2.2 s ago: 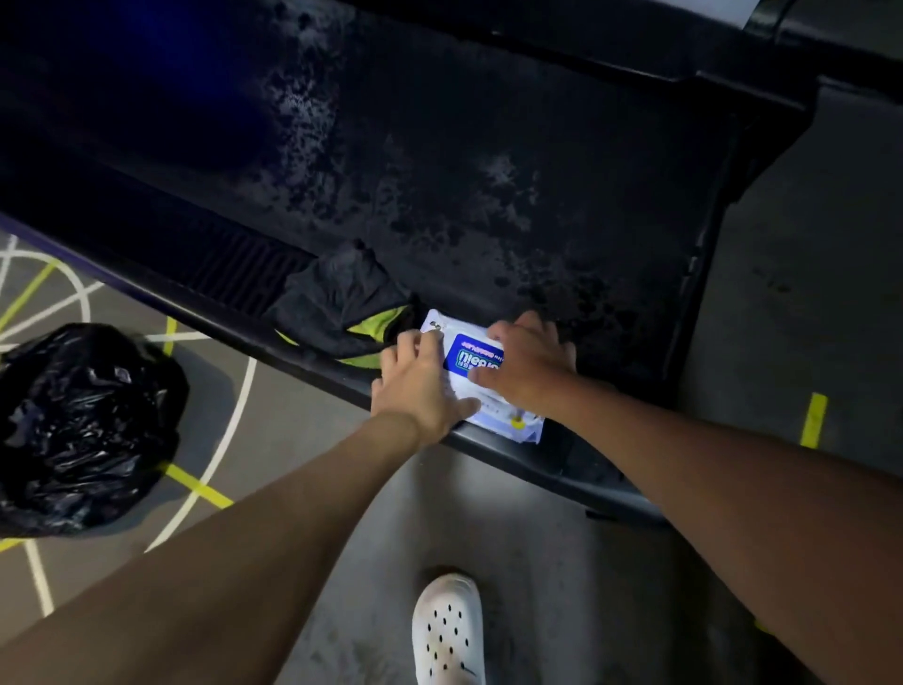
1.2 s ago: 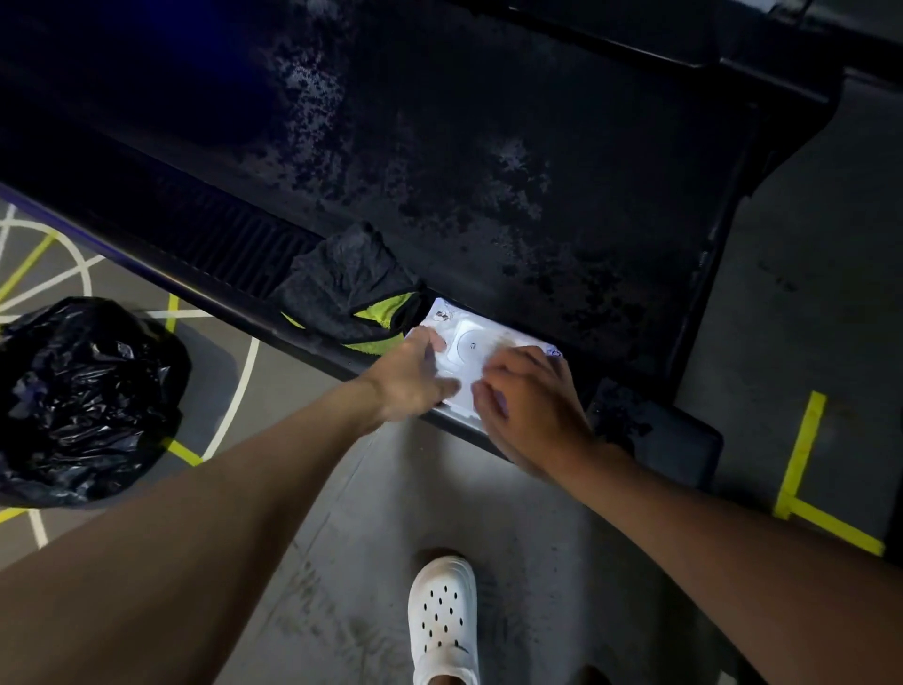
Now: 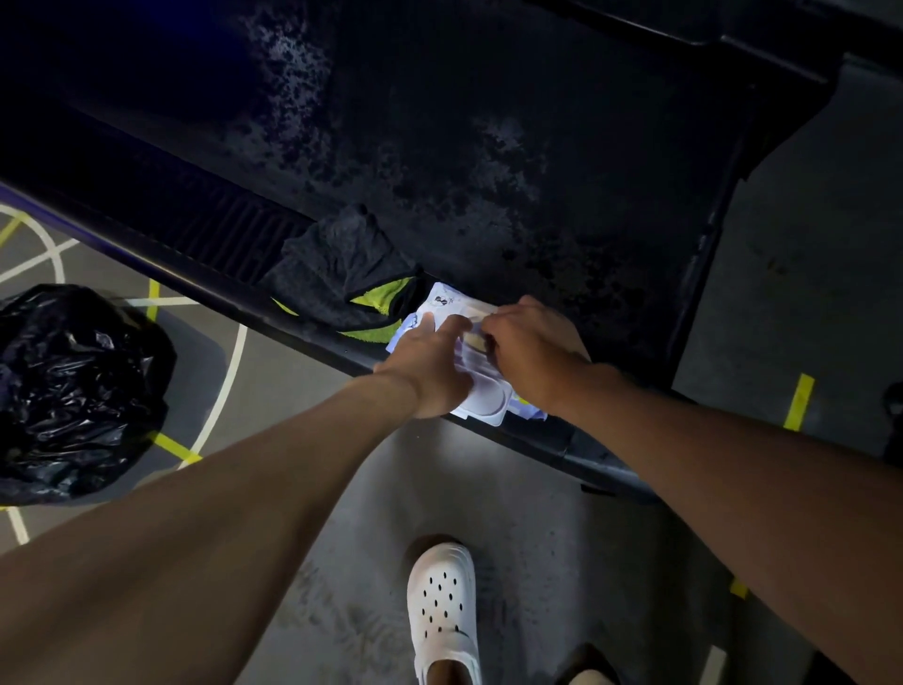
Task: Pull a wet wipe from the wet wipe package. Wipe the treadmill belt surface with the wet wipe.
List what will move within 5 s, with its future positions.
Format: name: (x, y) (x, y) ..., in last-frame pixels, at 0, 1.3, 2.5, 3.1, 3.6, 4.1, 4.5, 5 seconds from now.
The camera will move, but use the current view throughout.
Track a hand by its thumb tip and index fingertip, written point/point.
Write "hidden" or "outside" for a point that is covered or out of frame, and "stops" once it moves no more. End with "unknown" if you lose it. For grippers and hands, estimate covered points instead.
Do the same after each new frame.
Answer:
white and blue wet wipe package: (477, 353) (487, 351) (489, 350) (491, 347) (503, 344) (515, 330) stops
white wet wipe: hidden (568, 323) hidden hidden (565, 385) hidden hidden hidden
left hand: (467, 376)/(472, 329) (532, 343)/(478, 345) (437, 292)/(435, 311) (470, 365)/(488, 319) (493, 334)/(504, 320) outside unknown
right hand: (487, 335)/(477, 330) (587, 265)/(595, 267) (526, 349)/(531, 334) (524, 362)/(511, 319) (544, 339)/(536, 283) unknown

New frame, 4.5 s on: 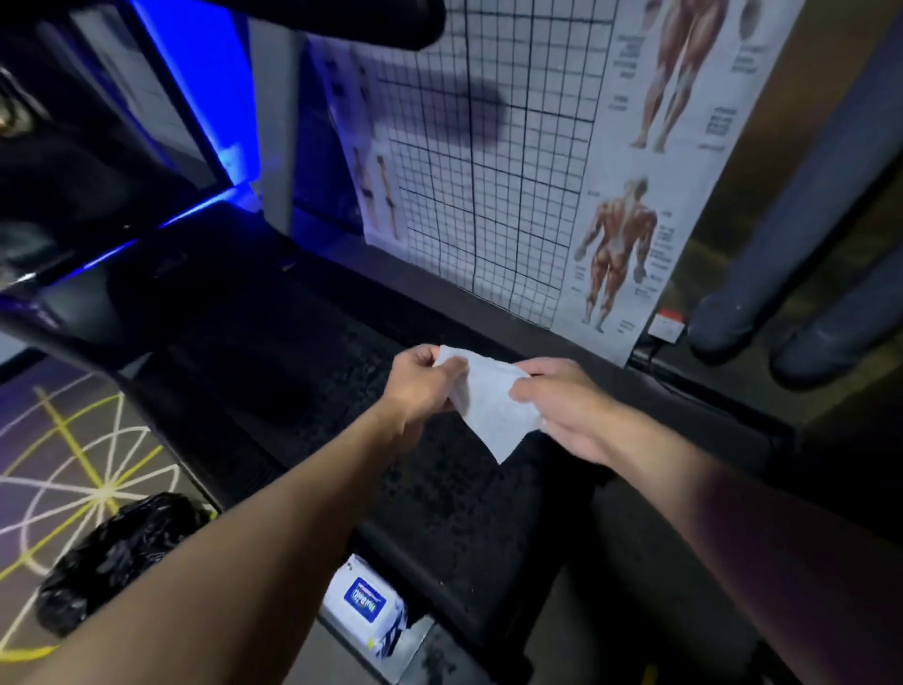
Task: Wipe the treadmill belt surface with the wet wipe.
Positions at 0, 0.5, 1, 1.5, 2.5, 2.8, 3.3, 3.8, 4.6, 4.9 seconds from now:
white wet wipe: (492, 401) (436, 265) (290, 169) (145, 92) (218, 259) (236, 279) (234, 266) (190, 287) (179, 302) (216, 279)
left hand: (460, 363)/(459, 374) (417, 249)/(421, 239) (271, 160)/(273, 160) (119, 95)/(122, 90) (197, 288)/(193, 288) (221, 307)/(204, 305) (236, 315)/(216, 300) (213, 335)/(186, 318) (211, 341)/(185, 327) (213, 335)/(195, 320)
right hand: (516, 399)/(500, 383) (454, 250)/(439, 238) (290, 152)/(273, 146) (138, 84)/(128, 79) (217, 254)/(216, 255) (234, 272)/(236, 276) (236, 283)/(236, 271) (189, 305)/(190, 291) (193, 316)/(182, 305) (223, 296)/(218, 282)

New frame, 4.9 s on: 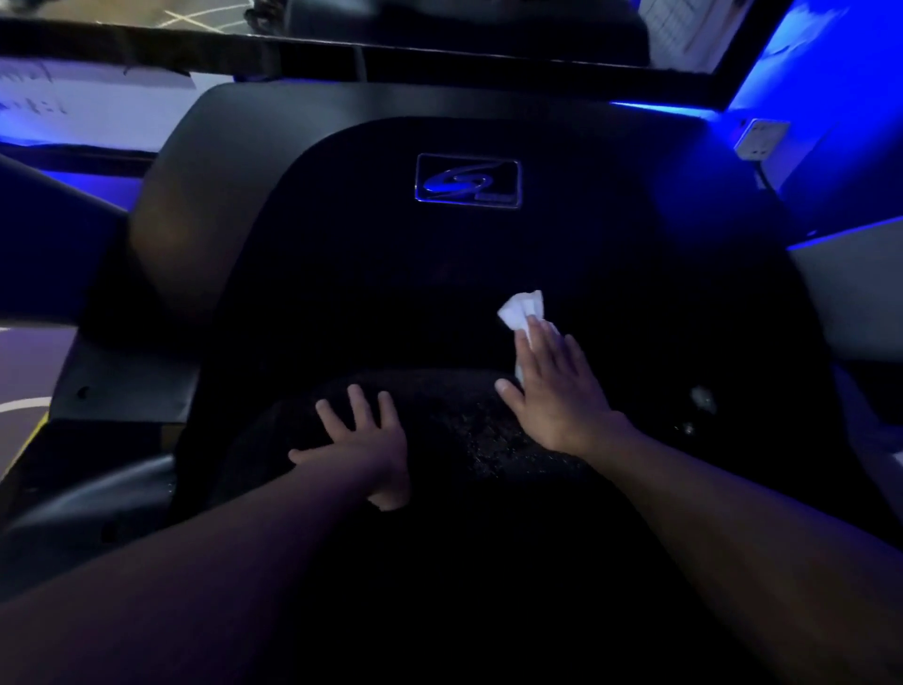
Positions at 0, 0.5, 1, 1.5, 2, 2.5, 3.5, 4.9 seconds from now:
white wet wipe: (526, 319) (659, 386) (567, 367) (351, 367) (314, 385) (596, 382) (590, 421) (522, 399)
left hand: (372, 492)/(383, 389) (418, 495)/(407, 398) (377, 533)/(346, 410) (290, 560)/(289, 453) (357, 558)/(304, 443) (447, 542)/(445, 425) (495, 559)/(482, 446) (436, 607)/(413, 474)
right hand: (499, 380)/(524, 326) (604, 432)/(654, 395) (519, 404)/(559, 374) (319, 420)/(349, 375) (309, 448)/(314, 395) (565, 431)/(585, 390) (574, 491)/(586, 426) (508, 464)/(517, 402)

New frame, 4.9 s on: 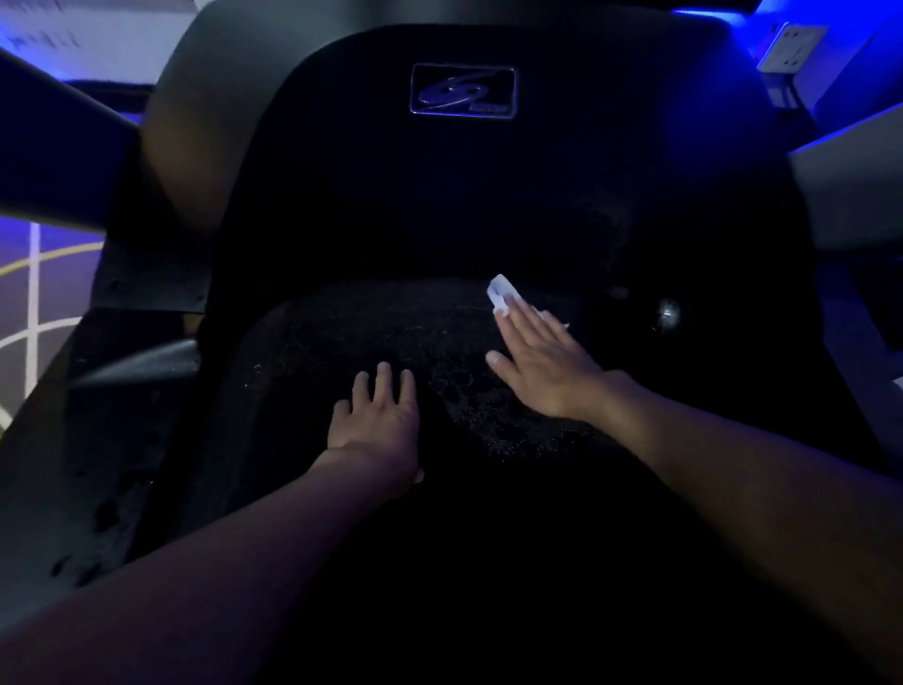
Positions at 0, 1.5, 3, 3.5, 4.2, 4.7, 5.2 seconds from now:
white wet wipe: (505, 298) (406, 296) (234, 375) (294, 351) (307, 391) (328, 373) (380, 347)
left hand: (422, 470)/(403, 362) (347, 497)/(303, 382) (336, 512)/(240, 419) (331, 512)/(238, 423) (336, 511)/(241, 424) (334, 515)/(241, 424) (334, 514)/(289, 399)
right hand: (490, 355)/(503, 304) (386, 355)/(405, 300) (249, 423)/(244, 377) (296, 414)/(298, 356) (332, 452)/(322, 388) (323, 436)/(329, 370) (375, 398)/(375, 338)

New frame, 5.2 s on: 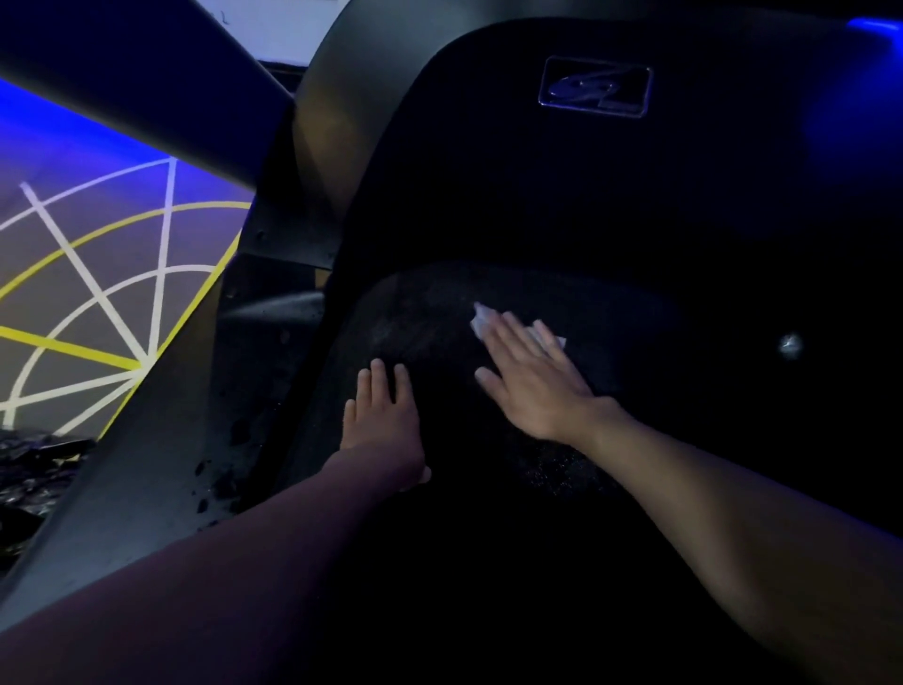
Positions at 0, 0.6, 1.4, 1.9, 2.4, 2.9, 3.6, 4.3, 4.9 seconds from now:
white wet wipe: (487, 323) (528, 323) (518, 373) (580, 349) (609, 342) (600, 387) (725, 376) (687, 423) (625, 436)
left hand: (424, 472)/(396, 359) (473, 463)/(409, 366) (505, 466)/(445, 373) (565, 492)/(493, 385) (563, 502)/(537, 400) (594, 517)/(537, 398) (634, 536)/(568, 417) (637, 534)/(563, 417) (584, 545)/(536, 413)
right hand: (476, 371)/(482, 314) (517, 371)/(527, 318) (529, 425)/(524, 364) (567, 404)/(576, 348) (603, 396)/(610, 340) (595, 449)/(602, 391) (696, 424)/(718, 374) (682, 486)/(688, 419) (636, 501)/(630, 429)

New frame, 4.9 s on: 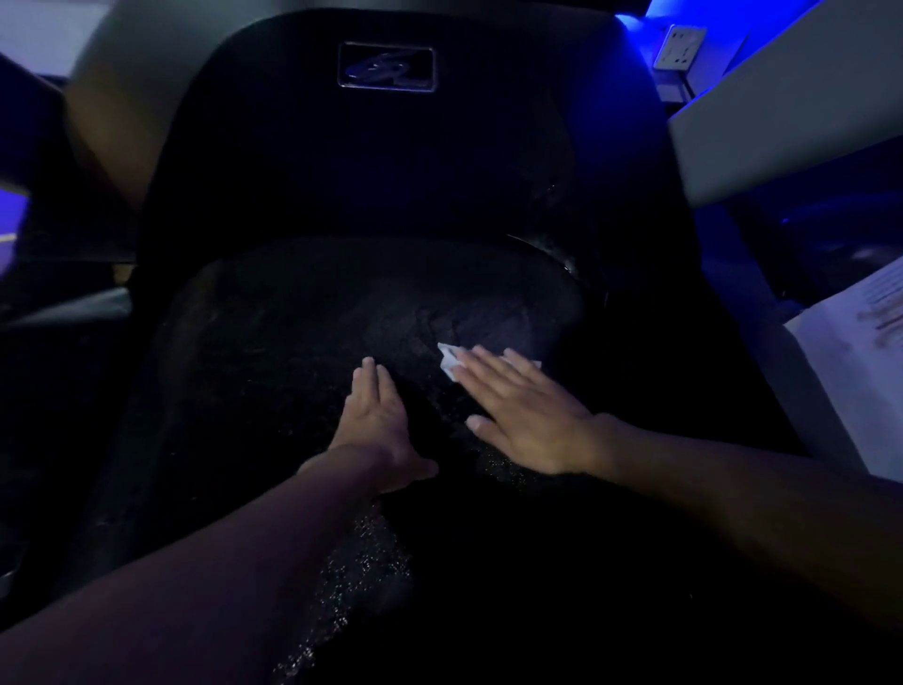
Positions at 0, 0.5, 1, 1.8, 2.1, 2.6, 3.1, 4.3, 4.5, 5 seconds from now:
white wet wipe: (454, 362) (416, 361) (412, 329) (347, 345) (323, 335) (253, 365) (200, 382) (201, 363) (176, 416) (236, 418)
left hand: (437, 467)/(377, 361) (387, 473)/(316, 376) (350, 478)/(280, 384) (319, 489)/(246, 384) (306, 500)/(218, 407) (242, 525)/(191, 410) (249, 524)/(163, 424) (246, 525)/(154, 438) (247, 524)/(157, 436) (246, 527)/(197, 417)
right hand: (470, 413)/(461, 356) (421, 418)/(419, 356) (406, 381)/(413, 324) (351, 395)/(348, 339) (323, 387)/(324, 331) (267, 414)/(264, 353) (219, 429)/(208, 370) (210, 420)/(208, 362) (207, 470)/(190, 410) (255, 488)/(245, 416)

